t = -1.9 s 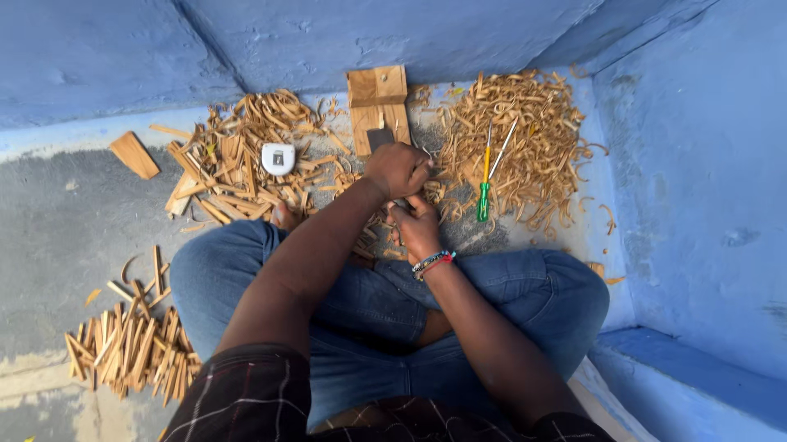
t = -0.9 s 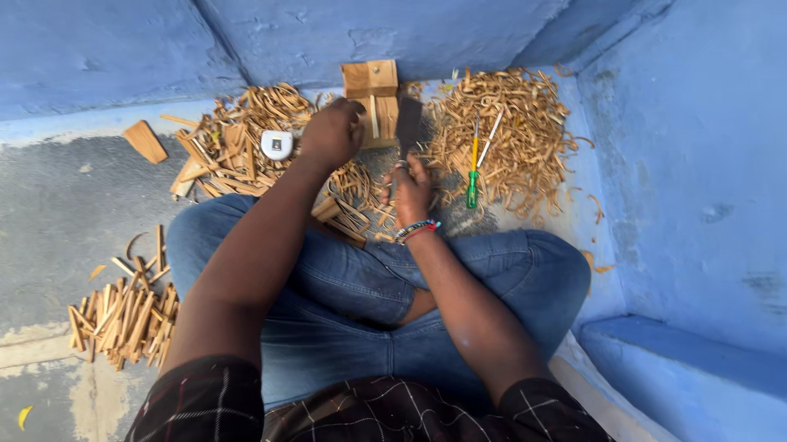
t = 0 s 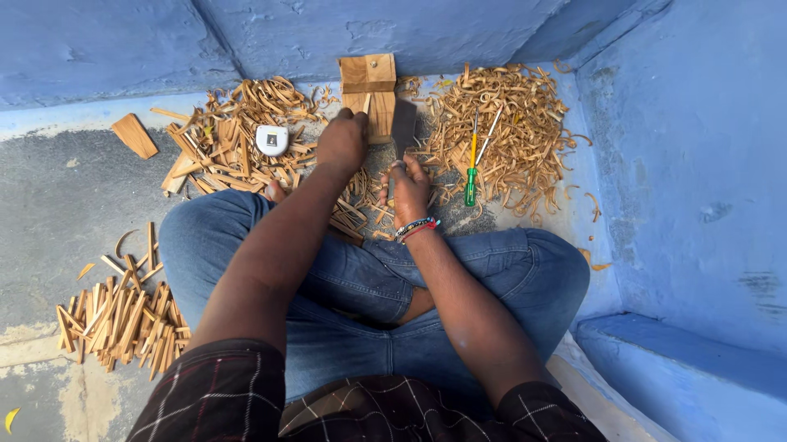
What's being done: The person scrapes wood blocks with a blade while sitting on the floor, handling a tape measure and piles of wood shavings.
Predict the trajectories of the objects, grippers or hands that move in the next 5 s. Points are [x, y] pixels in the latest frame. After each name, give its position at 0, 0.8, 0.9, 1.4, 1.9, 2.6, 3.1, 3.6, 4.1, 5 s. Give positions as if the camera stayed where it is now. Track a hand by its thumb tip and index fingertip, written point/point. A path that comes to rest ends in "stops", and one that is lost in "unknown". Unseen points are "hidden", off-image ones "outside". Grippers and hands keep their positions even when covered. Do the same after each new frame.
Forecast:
wide flat metal chisel: [401, 147] [394, 151] [394, 150] [393, 154] [422, 133] [407, 132] [409, 132] [414, 141] [408, 146] [408, 152]
left hand: [361, 131]/[362, 126] [368, 135]/[368, 129] [366, 135]/[369, 130] [360, 139]/[369, 118] [360, 139]/[364, 115] [372, 145]/[347, 92] [375, 145]/[347, 91] [360, 151]/[343, 93] [352, 140]/[357, 130] [370, 134]/[367, 122]
right hand: [395, 165]/[400, 154] [387, 174]/[396, 157] [386, 171]/[396, 157] [384, 175]/[396, 160] [412, 153]/[425, 137] [401, 153]/[411, 137] [401, 151]/[411, 138] [407, 159]/[414, 146] [401, 163]/[406, 151] [401, 169]/[408, 156]

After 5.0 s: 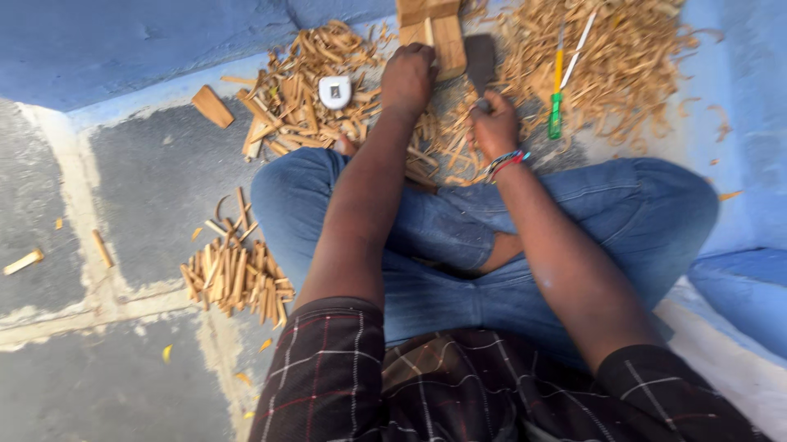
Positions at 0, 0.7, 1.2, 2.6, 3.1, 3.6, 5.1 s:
wide flat metal chisel: [481, 86] [454, 124] [442, 83] [463, 84] [463, 114] [452, 106] [469, 76]
left hand: [437, 71]/[433, 57] [497, 115]/[483, 122] [484, 59]/[475, 75] [435, 69]/[444, 45] [500, 105]/[489, 111] [487, 92]/[487, 91] [430, 69]/[430, 67]
right hand: [473, 107]/[481, 92] [446, 157]/[453, 150] [445, 121]/[446, 119] [457, 107]/[470, 80] [458, 150]/[464, 135] [452, 140]/[454, 138] [461, 106]/[476, 73]

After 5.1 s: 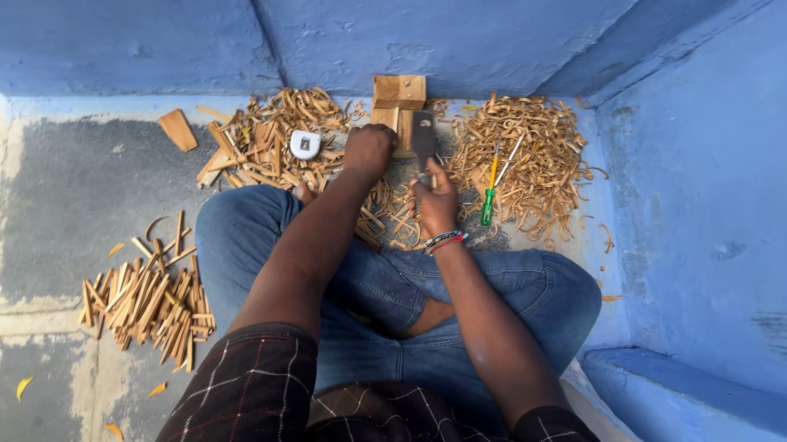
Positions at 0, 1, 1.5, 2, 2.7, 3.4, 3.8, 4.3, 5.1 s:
wide flat metal chisel: [423, 160] [404, 164] [404, 145] [431, 155] [431, 155] [420, 164] [417, 183] [405, 193] [403, 172]
thin pale wooden stick: [396, 123] [395, 112] [395, 117] [396, 122] [405, 142] [399, 116] [398, 121] [399, 122] [399, 114]
left hand: [392, 146]/[392, 145] [437, 153]/[428, 161] [421, 117]/[421, 117] [397, 144]/[389, 133] [402, 145]/[395, 131] [401, 146]/[402, 122] [397, 149]/[400, 124] [389, 148]/[400, 126] [385, 141]/[398, 121]
right hand: [413, 182]/[429, 158] [398, 190]/[401, 188] [397, 173]/[403, 161] [421, 175]/[440, 156] [418, 174]/[434, 156] [409, 185]/[425, 165] [410, 200]/[422, 180] [401, 216]/[410, 193] [399, 191]/[406, 174]

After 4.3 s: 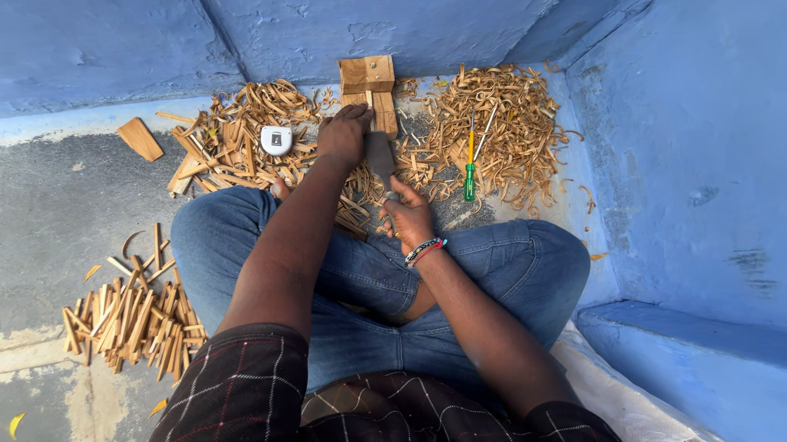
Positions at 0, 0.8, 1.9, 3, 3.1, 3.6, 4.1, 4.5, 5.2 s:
wide flat metal chisel: [385, 178] [380, 157] [403, 170] [385, 166] [385, 161] [381, 158] [379, 157] [381, 143] [419, 139]
left hand: [363, 135]/[372, 111] [359, 128]/[370, 106] [364, 135]/[373, 115] [366, 128]/[374, 111] [368, 128]/[374, 111] [382, 147]/[379, 117] [378, 136]/[379, 110] [379, 127]/[380, 104] [375, 137]/[381, 125]
right hand: [384, 202]/[391, 178] [379, 177]/[384, 159] [399, 186]/[407, 166] [384, 178]/[389, 161] [385, 176]/[390, 159] [381, 182]/[387, 165] [379, 167]/[384, 151] [382, 155]/[387, 142] [410, 153]/[423, 140]

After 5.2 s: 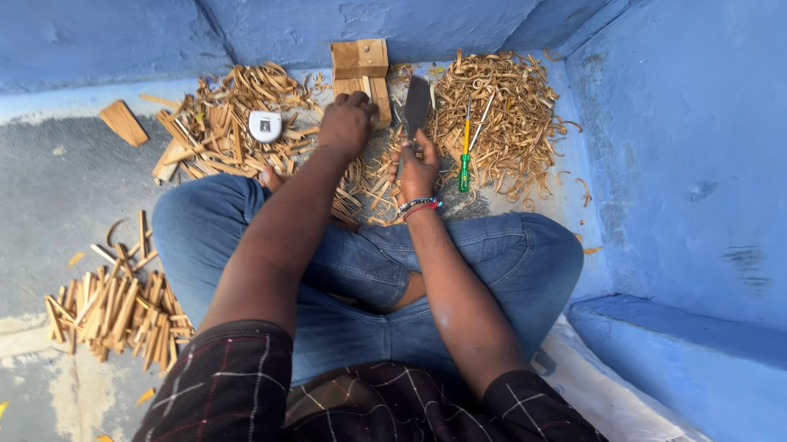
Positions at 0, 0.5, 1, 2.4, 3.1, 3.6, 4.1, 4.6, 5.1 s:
wide flat metal chisel: [412, 128] [397, 126] [389, 141] [367, 131] [377, 122] [385, 157] [371, 170] [370, 138] [367, 137]
left hand: [366, 125]/[373, 112] [371, 120]/[374, 117] [356, 115]/[364, 99] [368, 128]/[369, 99] [354, 124]/[330, 71] [350, 121]/[363, 98] [358, 139]/[365, 104] [365, 121]/[367, 88] [366, 131]/[366, 101]
right hand: [403, 142]/[416, 128] [392, 146]/[403, 130] [386, 160]/[393, 143] [373, 143]/[374, 131] [376, 141]/[383, 123] [383, 174]/[388, 158] [371, 182]/[376, 168] [372, 157]/[375, 144] [370, 155]/[373, 145]

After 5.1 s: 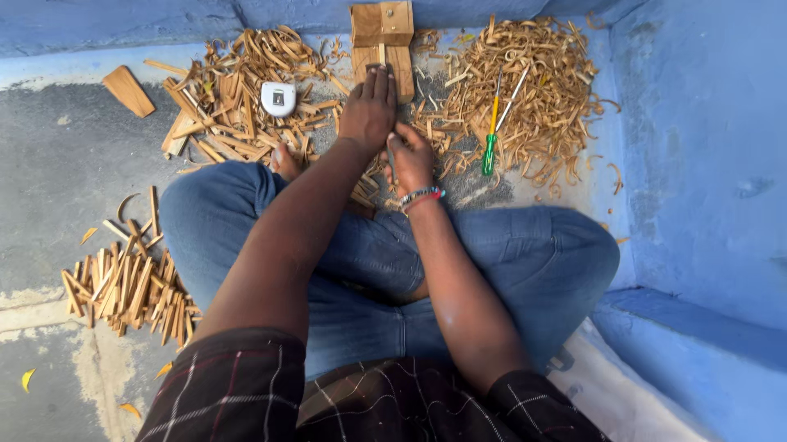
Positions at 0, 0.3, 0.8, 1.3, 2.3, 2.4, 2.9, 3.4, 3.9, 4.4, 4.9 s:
wide flat metal chisel: [386, 118] [387, 107] [429, 92] [407, 117] [400, 149] [395, 150] [395, 138] [391, 119] [388, 110] [451, 85] [426, 104]
thin pale wooden stick: [381, 55] [381, 55] [381, 55] [380, 67] [381, 67] [378, 68] [383, 66] [387, 66] [387, 66] [387, 66] [398, 84]
left hand: [385, 111]/[386, 78] [383, 92]/[383, 58] [368, 95]/[368, 54] [372, 97]/[378, 94] [375, 100]/[381, 83] [373, 98]/[381, 82] [378, 97]/[382, 87] [385, 109]/[387, 82] [389, 98]/[392, 61] [339, 78]/[339, 12] [387, 91]/[384, 83]
right hand: [389, 138]/[392, 126] [387, 115]/[390, 105] [418, 124]/[429, 105] [405, 138]/[410, 123] [401, 164]/[404, 149] [399, 166]/[401, 152] [400, 155]/[400, 143] [395, 132]/[395, 121] [393, 117]/[391, 108] [436, 114]/[442, 101] [419, 122]/[423, 113]

